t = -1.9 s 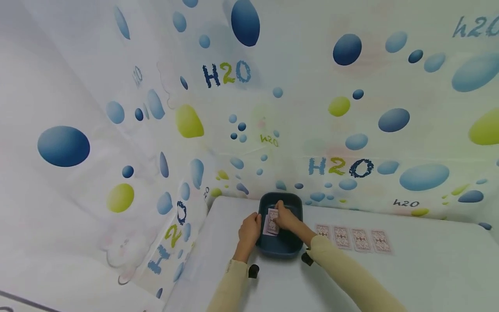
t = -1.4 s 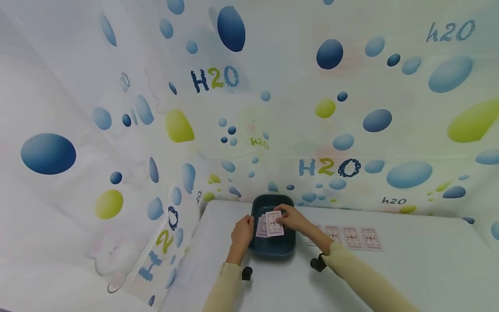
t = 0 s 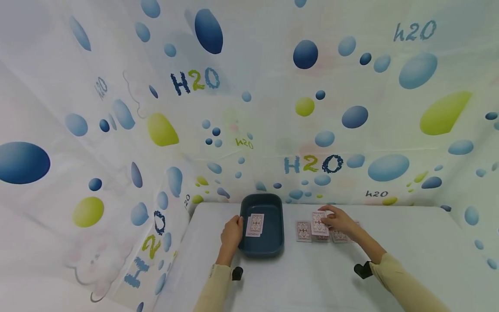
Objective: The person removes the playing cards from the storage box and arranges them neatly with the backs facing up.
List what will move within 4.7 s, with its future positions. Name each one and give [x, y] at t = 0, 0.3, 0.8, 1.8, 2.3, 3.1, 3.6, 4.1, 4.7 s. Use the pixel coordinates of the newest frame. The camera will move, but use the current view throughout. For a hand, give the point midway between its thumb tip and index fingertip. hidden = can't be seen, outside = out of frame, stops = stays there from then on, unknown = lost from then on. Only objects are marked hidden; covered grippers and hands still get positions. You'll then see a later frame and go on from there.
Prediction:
red-backed playing card: [320, 224] [330, 224] [348, 227] [375, 230] stops
right hand: [314, 215] [324, 216] [342, 218] [369, 221] [370, 222] [370, 221] [360, 218] [339, 214] [307, 211]

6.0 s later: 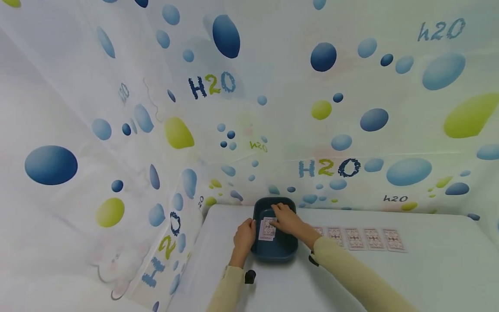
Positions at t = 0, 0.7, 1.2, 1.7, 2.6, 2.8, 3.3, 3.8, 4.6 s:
red-backed playing card: [268, 228] [266, 228] [266, 225] [267, 223] [281, 222] [288, 222] [305, 222] [325, 226] [348, 232]
right hand: [265, 215] [263, 225] [263, 220] [264, 215] [277, 215] [284, 214] [301, 215] [320, 218] [342, 225]

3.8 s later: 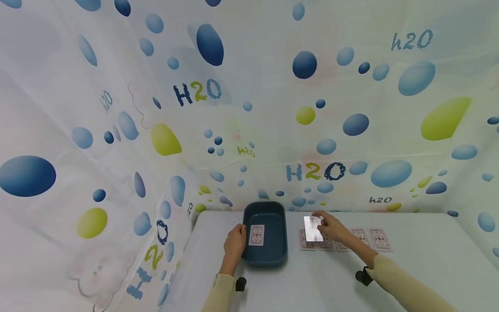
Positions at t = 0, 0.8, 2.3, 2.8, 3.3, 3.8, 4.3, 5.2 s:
red-backed playing card: [313, 229] [336, 234] [403, 254] [404, 249] [401, 250] stops
right hand: [309, 221] [330, 228] [397, 244] [396, 240] [397, 238] [357, 233] [326, 225] [272, 221]

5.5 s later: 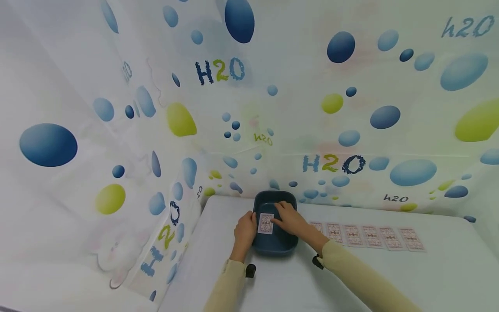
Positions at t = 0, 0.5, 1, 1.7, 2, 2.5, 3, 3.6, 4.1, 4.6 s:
red-backed playing card: [266, 224] [263, 224] [262, 222] [269, 222] [281, 220] [303, 219] [326, 222] [355, 222] [378, 225] [406, 231]
right hand: [267, 212] [258, 218] [258, 219] [265, 214] [275, 212] [298, 211] [320, 213] [348, 213] [371, 215] [397, 221]

